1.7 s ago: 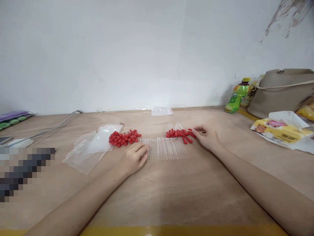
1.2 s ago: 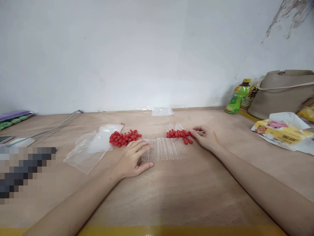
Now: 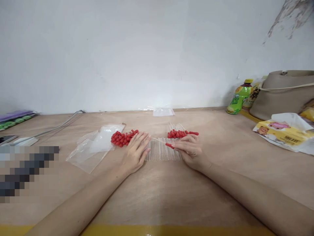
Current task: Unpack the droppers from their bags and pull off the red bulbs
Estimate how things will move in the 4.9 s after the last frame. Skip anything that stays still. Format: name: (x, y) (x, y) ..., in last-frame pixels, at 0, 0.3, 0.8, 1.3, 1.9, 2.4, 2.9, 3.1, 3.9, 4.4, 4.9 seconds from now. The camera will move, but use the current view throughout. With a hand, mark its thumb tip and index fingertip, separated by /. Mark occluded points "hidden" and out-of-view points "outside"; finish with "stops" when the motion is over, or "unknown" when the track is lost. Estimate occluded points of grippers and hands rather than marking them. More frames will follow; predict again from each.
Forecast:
red rubber bulb: (170, 146) (164, 153) (166, 156) (167, 159) (170, 159) (187, 139) (193, 135) (193, 135) hidden hidden hidden
clear glass dropper tube: (158, 140) (156, 153) (162, 156) (162, 159) (162, 160) (152, 148) (148, 142) (153, 142) hidden hidden hidden
red rubber bulb: hidden hidden hidden hidden hidden hidden hidden hidden hidden (186, 132) (186, 126)
clear glass dropper tube: hidden hidden hidden hidden hidden hidden hidden hidden hidden (182, 127) (182, 116)
left hand: (148, 149)/(152, 137) (155, 153)/(158, 150) (159, 158)/(163, 155) (160, 161)/(162, 160) (158, 161)/(161, 160) (148, 151)/(152, 150) (145, 148)/(152, 142) (148, 150)/(156, 143) (158, 164)/(157, 144) (157, 163)/(155, 142) (157, 163)/(155, 141)
right hand: (178, 147)/(173, 147) (173, 154)/(168, 154) (167, 158)/(164, 157) (169, 161)/(165, 160) (175, 160)/(169, 159) (186, 143)/(184, 141) (196, 136)/(196, 137) (195, 137)/(194, 139) (193, 130)/(193, 129) (184, 129)/(189, 131) (182, 118)/(185, 125)

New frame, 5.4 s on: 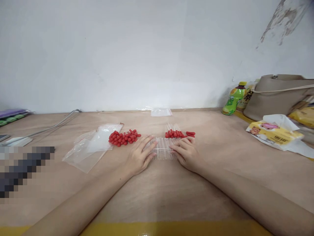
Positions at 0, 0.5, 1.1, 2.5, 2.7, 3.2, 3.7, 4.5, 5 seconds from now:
red rubber bulb: (174, 150) (166, 157) (169, 159) (189, 135) (188, 134) hidden hidden hidden hidden
clear glass dropper tube: (162, 149) (161, 157) (161, 159) (149, 149) hidden hidden hidden hidden hidden
red rubber bulb: hidden hidden hidden hidden hidden hidden (176, 133) (169, 156) (167, 160)
clear glass dropper tube: hidden hidden hidden hidden hidden hidden (174, 128) (158, 156) (162, 160)
left hand: (154, 153)/(158, 142) (159, 159)/(162, 157) (154, 160)/(157, 158) (156, 158)/(157, 145) (156, 160)/(156, 144) (156, 162)/(152, 140) (153, 166)/(147, 137) (155, 156)/(159, 153) (159, 163)/(162, 160)
right hand: (173, 150)/(170, 148) (166, 158)/(165, 157) (173, 158)/(170, 157) (191, 135)/(189, 135) (191, 135)/(189, 134) (176, 138)/(176, 134) (175, 131)/(174, 132) (176, 158)/(170, 155) (168, 162)/(166, 161)

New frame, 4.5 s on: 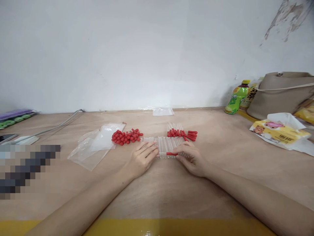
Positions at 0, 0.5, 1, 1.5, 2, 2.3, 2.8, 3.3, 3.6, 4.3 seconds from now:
red rubber bulb: (171, 154) (170, 159) (171, 160) (173, 160) (188, 138) (196, 131) (193, 132) hidden hidden hidden
clear glass dropper tube: (160, 154) (164, 159) (164, 160) (164, 160) (146, 139) (151, 138) (156, 147) hidden hidden hidden
red rubber bulb: hidden hidden hidden hidden hidden hidden hidden hidden (184, 132) (181, 126)
clear glass dropper tube: hidden hidden hidden hidden hidden hidden hidden hidden (179, 127) (172, 121)
left hand: (157, 155)/(162, 151) (161, 161)/(164, 159) (159, 163)/(163, 162) (158, 163)/(163, 160) (144, 145)/(149, 139) (147, 143)/(153, 140) (157, 153)/(160, 144) (160, 159)/(160, 146) (159, 158)/(161, 150) (156, 153)/(158, 142)
right hand: (178, 157)/(172, 153) (170, 161)/(168, 159) (173, 163)/(170, 160) (176, 163)/(171, 160) (191, 139)/(187, 134) (197, 132)/(196, 127) (198, 132)/(197, 131) (190, 137)/(189, 134) (180, 134)/(180, 132) (184, 129)/(180, 126)

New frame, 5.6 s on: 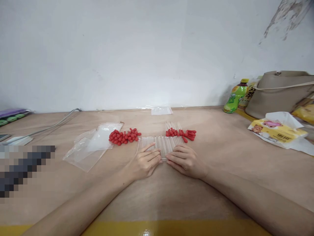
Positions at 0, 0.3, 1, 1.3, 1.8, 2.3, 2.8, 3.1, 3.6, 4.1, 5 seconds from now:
red rubber bulb: (168, 159) (169, 160) (195, 130) (192, 129) (190, 132) hidden hidden hidden hidden hidden hidden
clear glass dropper tube: (162, 159) (163, 160) (155, 144) (155, 141) (154, 146) (162, 146) hidden hidden hidden hidden hidden
red rubber bulb: hidden hidden hidden hidden hidden hidden hidden (183, 133) (189, 137) (174, 154) (173, 159)
clear glass dropper tube: hidden hidden hidden hidden hidden hidden hidden (179, 126) (181, 131) (165, 154) (166, 159)
left hand: (160, 161)/(162, 160) (160, 161)/(162, 161) (147, 151)/(155, 143) (148, 151)/(155, 145) (150, 150)/(157, 147) (161, 149)/(165, 146) (159, 158)/(161, 149) (159, 157)/(162, 149) (158, 156)/(163, 147) (162, 156)/(165, 152) (162, 161)/(165, 160)
right hand: (169, 162)/(166, 159) (171, 161)/(168, 159) (193, 132)/(192, 128) (193, 131)/(192, 130) (195, 129)/(193, 128) (193, 130)/(192, 130) (182, 134)/(183, 133) (181, 132)/(181, 134) (188, 137)/(185, 134) (177, 159)/(172, 149) (175, 161)/(170, 159)

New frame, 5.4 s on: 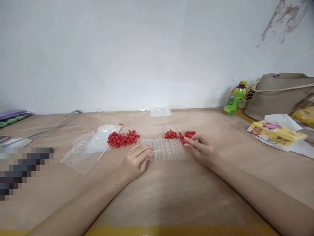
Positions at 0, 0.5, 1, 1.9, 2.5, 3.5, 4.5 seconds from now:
red rubber bulb: (186, 144) (194, 135) (190, 133) hidden hidden hidden hidden
clear glass dropper tube: (155, 152) (155, 142) (162, 147) hidden hidden hidden hidden
red rubber bulb: hidden hidden (180, 135) (181, 134) (182, 124) (170, 161) (184, 150)
clear glass dropper tube: hidden hidden (178, 127) (178, 127) (182, 113) (164, 161) (143, 145)
left hand: (151, 156)/(155, 154) (151, 145)/(158, 143) (164, 153)/(166, 149) (156, 158)/(159, 154) (156, 158)/(160, 153) (162, 163)/(165, 161) (142, 149)/(145, 147)
right hand: (188, 145)/(184, 140) (193, 137)/(193, 136) (190, 137)/(190, 138) (180, 129)/(184, 131) (183, 119)/(181, 126) (171, 163)/(168, 160) (184, 152)/(181, 148)

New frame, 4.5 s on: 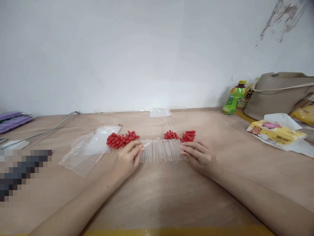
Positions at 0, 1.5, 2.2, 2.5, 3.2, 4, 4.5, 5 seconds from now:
red rubber bulb: (184, 151) (195, 130) (190, 133) hidden hidden hidden hidden hidden
clear glass dropper tube: (142, 146) (136, 152) hidden hidden hidden hidden hidden hidden
red rubber bulb: hidden hidden hidden hidden hidden (173, 157) (168, 160) (167, 163)
clear glass dropper tube: hidden hidden hidden hidden hidden (161, 156) (164, 160) (163, 163)
left hand: (141, 151)/(144, 149) (142, 165)/(140, 145) (142, 168)/(140, 142) (143, 164)/(139, 142) (132, 143)/(135, 145) (153, 158)/(153, 143) (162, 163)/(164, 160) (161, 166)/(164, 164)
right hand: (184, 153)/(181, 149) (194, 131)/(194, 129) (192, 128)/(191, 129) (181, 132)/(182, 134) unknown

